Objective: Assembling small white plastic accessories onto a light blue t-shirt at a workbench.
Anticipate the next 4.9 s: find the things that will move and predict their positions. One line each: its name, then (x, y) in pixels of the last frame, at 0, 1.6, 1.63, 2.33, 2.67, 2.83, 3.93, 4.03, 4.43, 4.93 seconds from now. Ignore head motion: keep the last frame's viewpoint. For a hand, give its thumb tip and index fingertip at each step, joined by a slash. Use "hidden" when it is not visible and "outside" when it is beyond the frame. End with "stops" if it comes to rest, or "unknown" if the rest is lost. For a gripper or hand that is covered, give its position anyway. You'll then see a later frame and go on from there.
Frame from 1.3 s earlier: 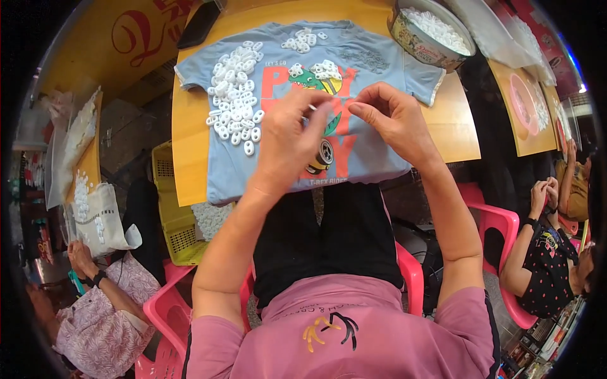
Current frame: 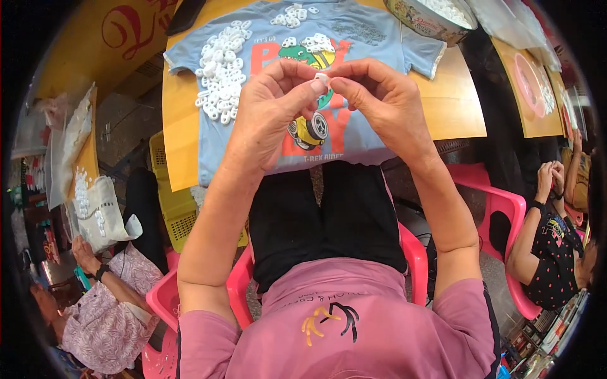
small white plastic insert: (322, 80) (328, 89) (328, 89) (326, 79) (336, 76) (335, 76) (341, 84) stops
left hand: (322, 81)/(315, 75) (322, 88)/(323, 87) (322, 89)/(323, 87) (325, 80)/(326, 75) (337, 79)/(336, 75) (338, 81)/(336, 79) (340, 86)/(340, 86) stops
right hand: (338, 85)/(331, 74) (340, 88)/(333, 88) (339, 89)/(333, 89) (363, 77)/(350, 65) (360, 72)/(348, 68) (358, 70)/(348, 71) (351, 73)/(346, 78) (353, 73)/(349, 78) stops

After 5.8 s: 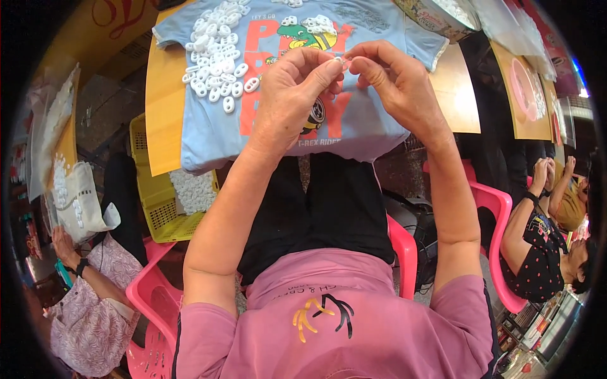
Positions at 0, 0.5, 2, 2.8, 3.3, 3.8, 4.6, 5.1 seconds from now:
small white plastic insert: (341, 61) (342, 70) (338, 67) (337, 66) (344, 73) (345, 76) (348, 77) (341, 72)
tiny metal spring: hidden hidden hidden (343, 68) (350, 74) (353, 77) (354, 78) (346, 74)
left hand: (338, 60)/(338, 64) (341, 70)/(339, 71) (337, 69)/(336, 69) (335, 68)/(333, 70) (341, 76)/(338, 76) (341, 78)/(337, 80) (343, 82)/(341, 80) (337, 74)/(335, 75)
right hand: (357, 63)/(353, 58) (353, 72)/(355, 68) (347, 70)/(347, 69) (338, 40)/(334, 31) (344, 44)/(338, 37) (338, 28)/(325, 23) (332, 16)/(331, 10) (339, 4)/(324, 3)

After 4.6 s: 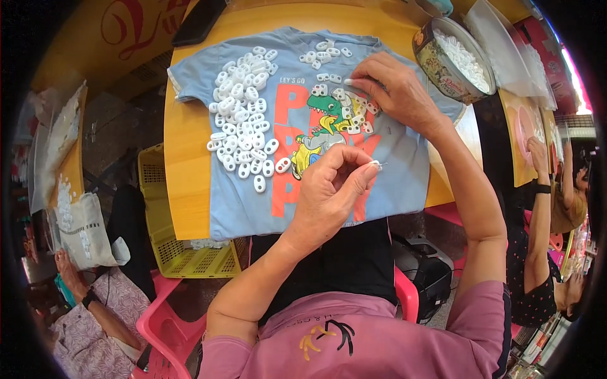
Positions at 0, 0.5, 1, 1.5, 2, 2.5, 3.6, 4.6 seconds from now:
small white plastic insert: (376, 164) (371, 160) (359, 149) (361, 149) (360, 147) (361, 150) (360, 147) (355, 140)
white oval plastic shell: (349, 82) (362, 82) (374, 133) (373, 138) (378, 143) (374, 142) (369, 141) (357, 137)
tiny metal spring: (381, 166) (375, 163) (366, 147) hidden hidden hidden hidden hidden
left hand: (372, 170)/(369, 166) (367, 164)/(364, 162) (356, 154)/(356, 148) (360, 153)/(357, 146) (357, 150)/(355, 148) (360, 153)/(359, 152) (359, 151)/(358, 148) (354, 147)/(353, 144)
right hand: (360, 83)/(359, 75) (377, 85)/(358, 75) (383, 141)/(371, 125) (380, 145)/(368, 128) (389, 145)/(374, 125) (389, 146)/(374, 126) (383, 144)/(369, 128) (369, 144)/(360, 124)

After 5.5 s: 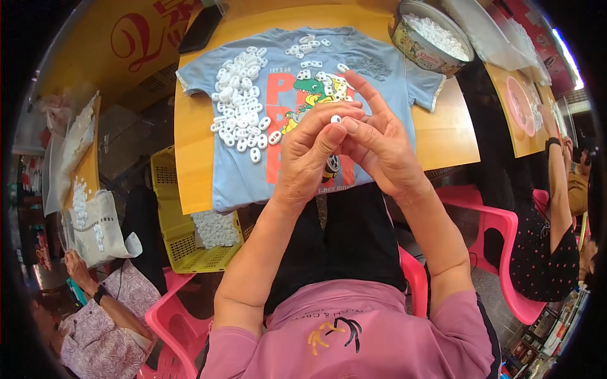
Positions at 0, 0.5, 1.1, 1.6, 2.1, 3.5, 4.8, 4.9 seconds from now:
white oval plastic shell: (336, 119) (335, 113) (157, 212) hidden hidden hidden hidden hidden
small white plastic insert: hidden hidden hidden hidden hidden (310, 43) (317, 31) (317, 46)
left hand: (339, 126)/(354, 112) (341, 118)/(352, 108) (160, 213)/(158, 207) (173, 224)/(162, 212) (302, 120)/(303, 101) (326, 124)/(327, 116) stops
right hand: (352, 119)/(347, 79) (352, 115)/(346, 86) (323, 47)/(320, 42) (325, 61)/(322, 56) (295, 48)/(293, 42) (322, 46)/(317, 37) (319, 34)/(318, 33) (322, 45)/(319, 44)

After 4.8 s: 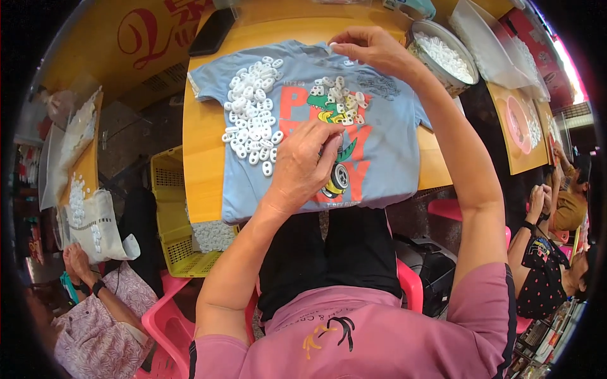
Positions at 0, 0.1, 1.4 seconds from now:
small white plastic insert: (332, 45) (331, 61) (338, 119)
left hand: (339, 141)/(339, 134) (337, 141)/(337, 133) (327, 127)/(327, 114)
right hand: (334, 50)/(332, 47) (337, 61)/(333, 59) (351, 119)/(341, 107)

